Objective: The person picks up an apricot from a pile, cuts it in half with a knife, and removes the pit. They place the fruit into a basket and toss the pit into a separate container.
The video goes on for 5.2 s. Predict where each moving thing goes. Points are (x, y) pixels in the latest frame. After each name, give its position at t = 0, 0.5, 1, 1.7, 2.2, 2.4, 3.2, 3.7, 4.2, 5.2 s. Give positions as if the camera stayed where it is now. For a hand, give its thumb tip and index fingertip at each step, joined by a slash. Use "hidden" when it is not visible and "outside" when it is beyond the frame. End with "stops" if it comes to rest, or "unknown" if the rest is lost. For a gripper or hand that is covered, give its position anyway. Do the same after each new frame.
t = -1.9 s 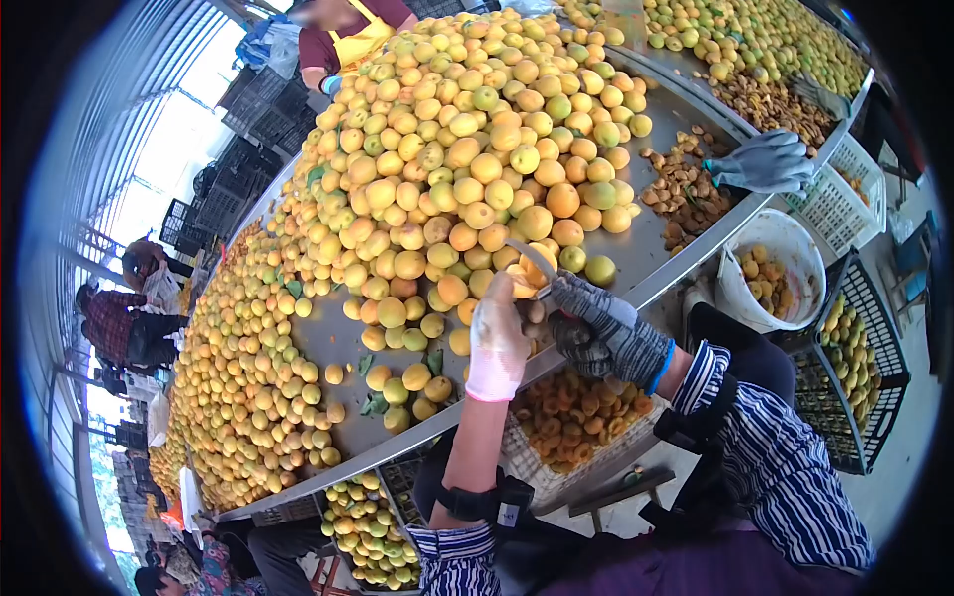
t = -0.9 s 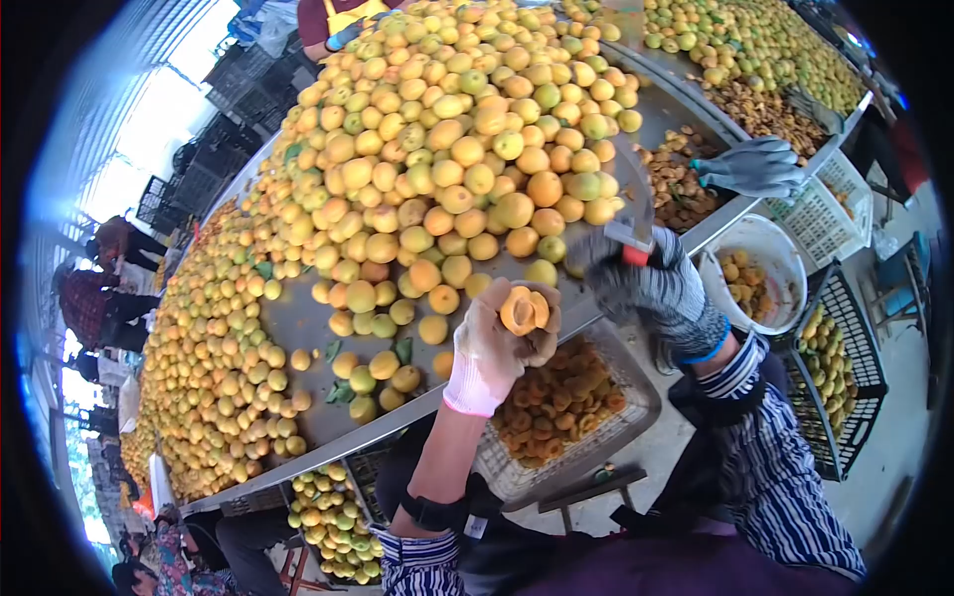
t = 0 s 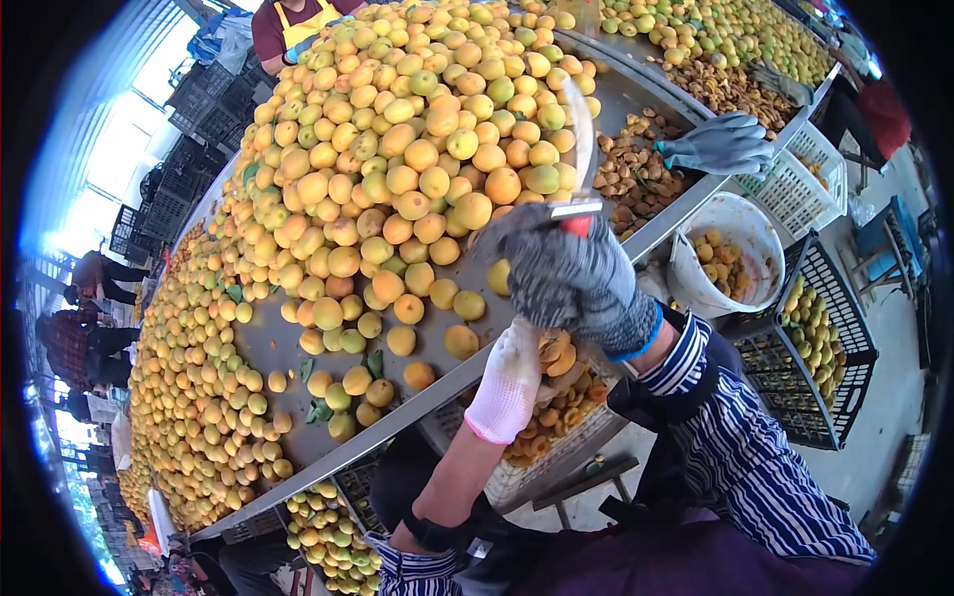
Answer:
curved knife with red handle: (575, 213) (601, 189) (607, 207) (575, 200) (660, 156) (710, 126) (467, 280) (472, 292) (481, 299) (486, 313)
yellow-orange apricot: (556, 353) (557, 344) (565, 345) (521, 319) hidden hidden hidden hidden hidden hidden
yellow apricot: (419, 375) (419, 375) (419, 375) (419, 375) (419, 375) (419, 375) (419, 375) (421, 350) (417, 284) (402, 289)
left hand: (568, 350)/(543, 312) (563, 358)/(544, 306) (551, 311)/(570, 311) (485, 287)/(541, 310) (542, 386)/(532, 383) (532, 414)/(514, 387) (431, 366)/(403, 368) (435, 349)/(405, 352) (409, 306)/(409, 261) (406, 303)/(397, 270)
right hand: (518, 259)/(488, 230) (560, 199)/(535, 199) (559, 222)/(529, 207) (536, 227)/(540, 225) (612, 188)/(609, 180) (617, 173)/(614, 172) (470, 290)/(464, 307) (465, 304)/(463, 314) (475, 314)/(466, 315) (485, 334)/(490, 328)

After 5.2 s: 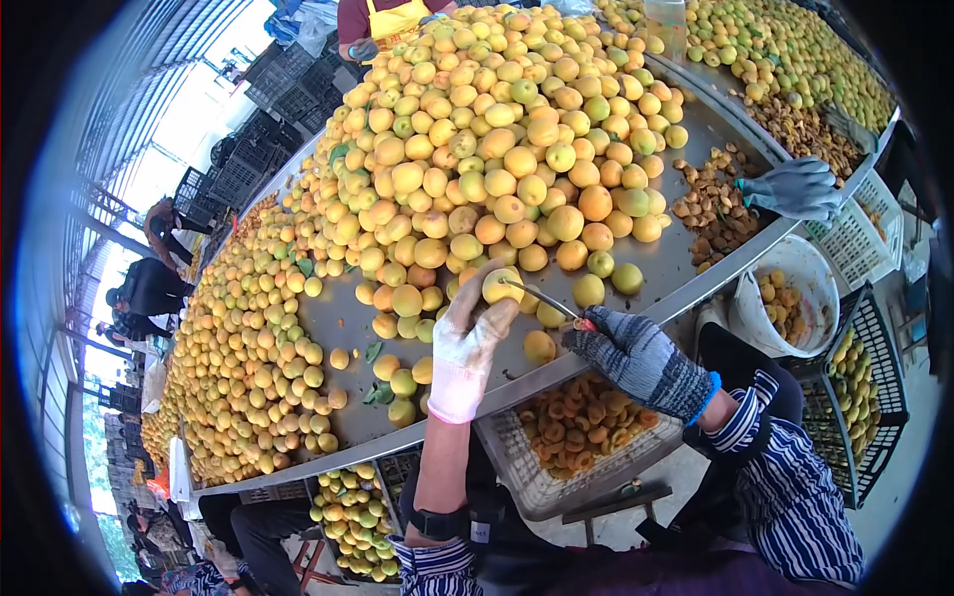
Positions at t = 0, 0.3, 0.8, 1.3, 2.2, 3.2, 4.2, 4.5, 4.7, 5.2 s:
curved knife with red handle: (580, 322) (580, 323) (575, 316) (572, 317) (585, 302) (611, 396) (711, 217) (685, 253) (675, 236) (690, 210)
yellow apricot: (502, 288) (518, 288) (548, 282) (547, 284) (571, 281) (505, 293) (658, 343) (644, 353) (634, 358) (645, 329)
left hand: (511, 302)/(500, 269) (519, 300)/(506, 271) (514, 282)/(537, 291) (521, 270)/(549, 295) (569, 280)/(543, 276) (468, 271)/(513, 255) (600, 287)/(645, 324) (642, 344)/(625, 315) (596, 306)/(621, 328) (576, 282)/(618, 302)
right hand: (577, 342)/(579, 337) (572, 341)/(579, 339) (573, 333)/(583, 330) (568, 335)/(577, 328) (578, 321)/(583, 255) (619, 416)/(587, 390) (663, 210)/(628, 200) (641, 267)/(613, 236) (634, 259)/(605, 236) (666, 209)/(645, 211)

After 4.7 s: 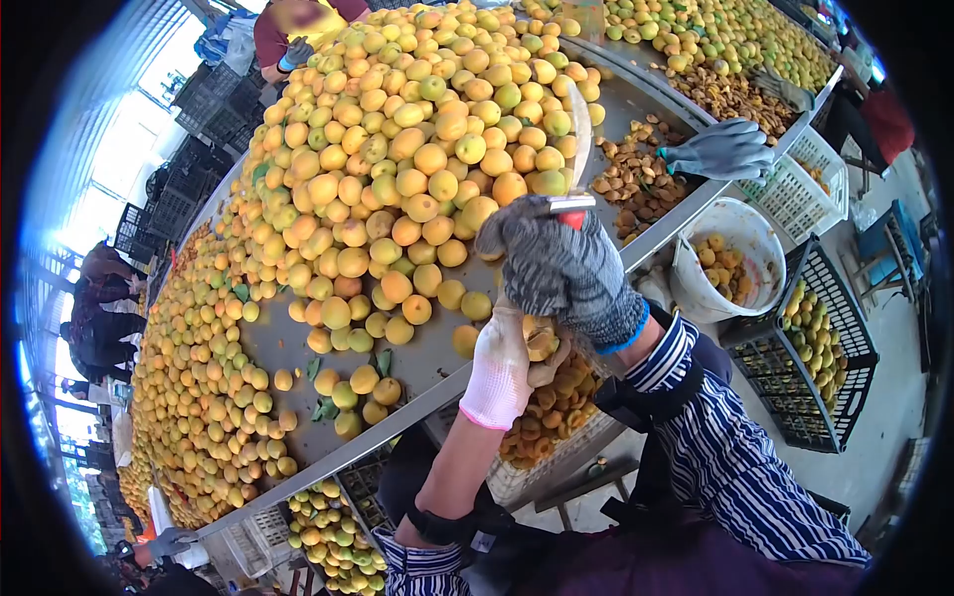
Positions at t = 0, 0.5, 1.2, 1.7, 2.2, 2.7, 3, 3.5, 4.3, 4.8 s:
curved knife with red handle: (571, 209) (596, 181) (517, 265) (528, 277) (684, 117) (632, 127) hidden hidden hidden hidden
yellow apricot: (540, 341) (526, 310) (484, 304) hidden hidden hidden hidden hidden hidden hidden
greenish-yellow apricot: (344, 395) (344, 395) (344, 395) (344, 395) (344, 395) (323, 389) (311, 385) (294, 517) hidden hidden
large orange apricot: (315, 311) (315, 311) (315, 311) (315, 311) (315, 311) (315, 311) (315, 311) (315, 311) (315, 311) (358, 300)
left hand: (509, 293)/(542, 311) (481, 271)/(534, 285) (445, 269)/(484, 262) (492, 287)/(487, 279) (572, 409)/(553, 397) (350, 402)/(345, 388) (346, 403)/(325, 384) (297, 522)/(283, 513) (281, 444)/(274, 433) (315, 320)/(296, 309)
right hand: (525, 239)/(499, 220) (570, 185)/(546, 189) (509, 312)/(498, 281) (508, 307)/(504, 285) (653, 121)/(656, 118) (608, 145)/(608, 131) (564, 150)/(568, 152) (591, 140)/(591, 127) (599, 162)/(578, 161) (575, 190)/(559, 194)

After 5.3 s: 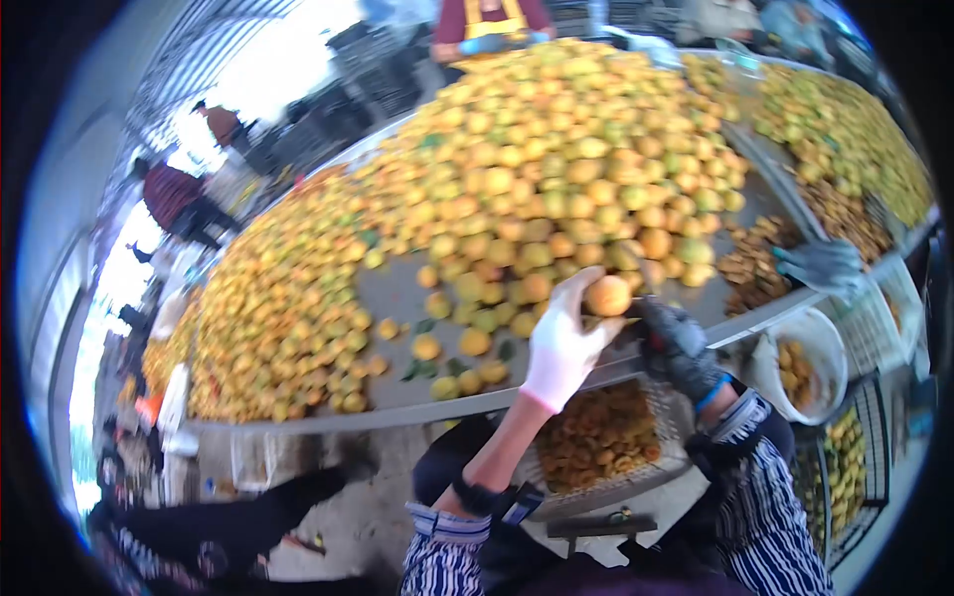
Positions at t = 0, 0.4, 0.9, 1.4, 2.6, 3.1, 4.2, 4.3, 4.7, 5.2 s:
curved knife with red handle: (641, 302) (682, 298) (668, 312) (645, 340) (632, 344) (627, 347) (630, 333) (629, 331) (657, 305) (746, 265)
large orange apricot: (607, 295) (646, 307) (625, 316) (577, 299) (594, 299) (604, 305) (614, 304) (611, 305) (626, 314) (634, 340)
left hand: (617, 320)/(594, 276) (641, 318)/(632, 282) (621, 311)/(629, 296) (564, 289)/(572, 277) (570, 277)/(591, 289) (589, 277)/(609, 310) (613, 302)/(602, 286) (604, 303)/(595, 294) (615, 295)/(628, 298) (615, 303)/(652, 324)
right hand: (637, 334)/(631, 316) (667, 311)/(656, 302) (651, 327)/(661, 296) (645, 353)/(635, 348) (625, 356)/(632, 355) (621, 354)/(631, 356) (624, 337)/(619, 306) (624, 336)/(614, 311) (656, 315)/(635, 309) (733, 263)/(719, 266)

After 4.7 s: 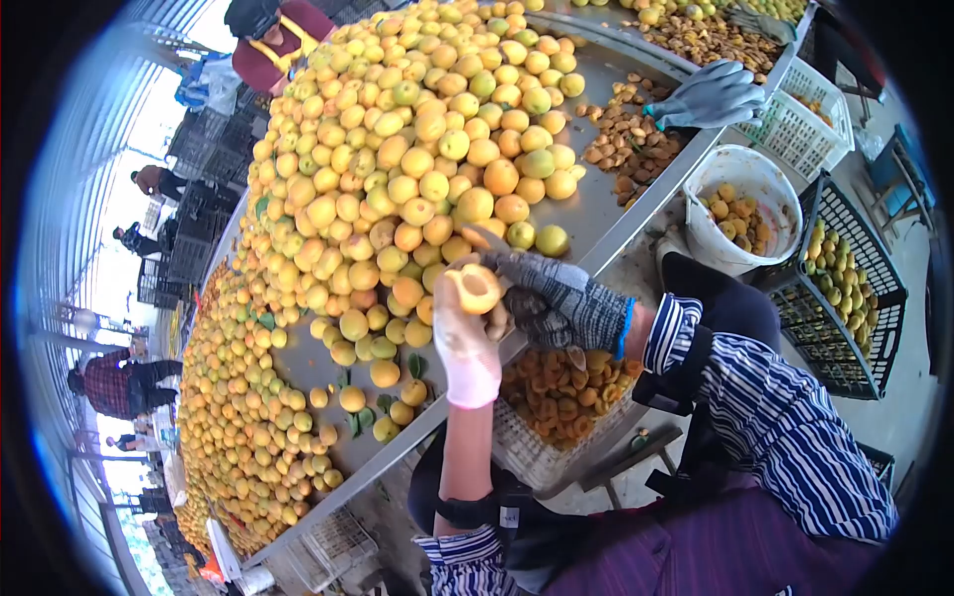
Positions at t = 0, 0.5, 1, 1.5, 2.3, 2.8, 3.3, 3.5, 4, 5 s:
curved knife with red handle: (508, 256) (575, 156) (582, 175) (546, 209) (532, 237) (569, 214) (531, 279) (554, 323) (597, 159) (647, 133)
large orange apricot: (475, 288) (504, 306) (574, 329) (572, 342) (511, 308) (457, 311) (408, 313) (360, 360) (398, 331) (482, 270)
left hand: (444, 279)/(473, 266) (460, 281)/(517, 278) (610, 332)/(565, 275) (595, 352)/(555, 299) (494, 285)/(502, 272) (506, 291)/(502, 279) (402, 316)/(395, 301) (355, 344)/(353, 331) (506, 257)/(474, 258) (497, 287)/(481, 259)
right hand: (510, 269)/(489, 273) (553, 165)/(539, 179) (530, 190)/(503, 203) (499, 273)/(476, 252) (503, 271)/(506, 246) (561, 253)/(545, 240) (516, 317)/(511, 310) (554, 354)/(542, 333) (566, 176)/(572, 188) (617, 142)/(607, 150)

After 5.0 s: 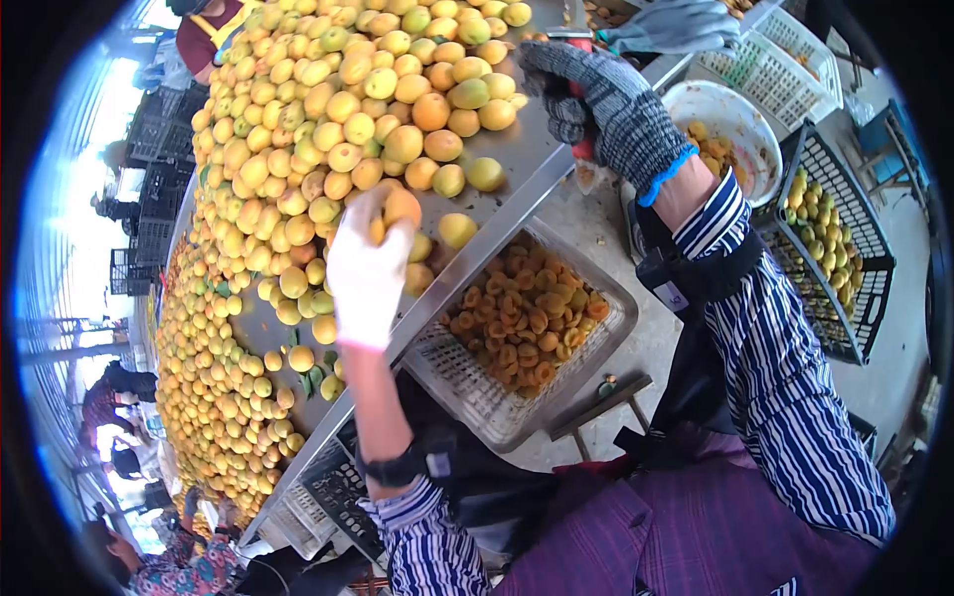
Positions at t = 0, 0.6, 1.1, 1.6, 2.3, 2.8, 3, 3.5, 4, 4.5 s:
curved knife with red handle: (577, 42) (671, 64) (644, 120) (586, 127) (593, 125) (590, 133) (488, 160) (380, 174) (389, 181) (386, 167)
left hand: (413, 229)/(396, 200) (497, 273)/(482, 267) (587, 265)/(577, 262) (682, 273)/(680, 263) (648, 272)/(643, 250) (414, 327)/(430, 303) (301, 345)/(303, 337) (321, 306)/(291, 309) (302, 315)/(278, 295) (300, 302)/(282, 300)
right hand: (538, 53)/(529, 65) (530, 18)/(538, 42) (364, 76)/(367, 95) (554, 124)/(538, 143) (586, 178)/(542, 177) (571, 64)/(551, 74) (460, 127)/(454, 139) (366, 189)/(371, 201) (377, 196)/(381, 198) (368, 182)/(374, 182)

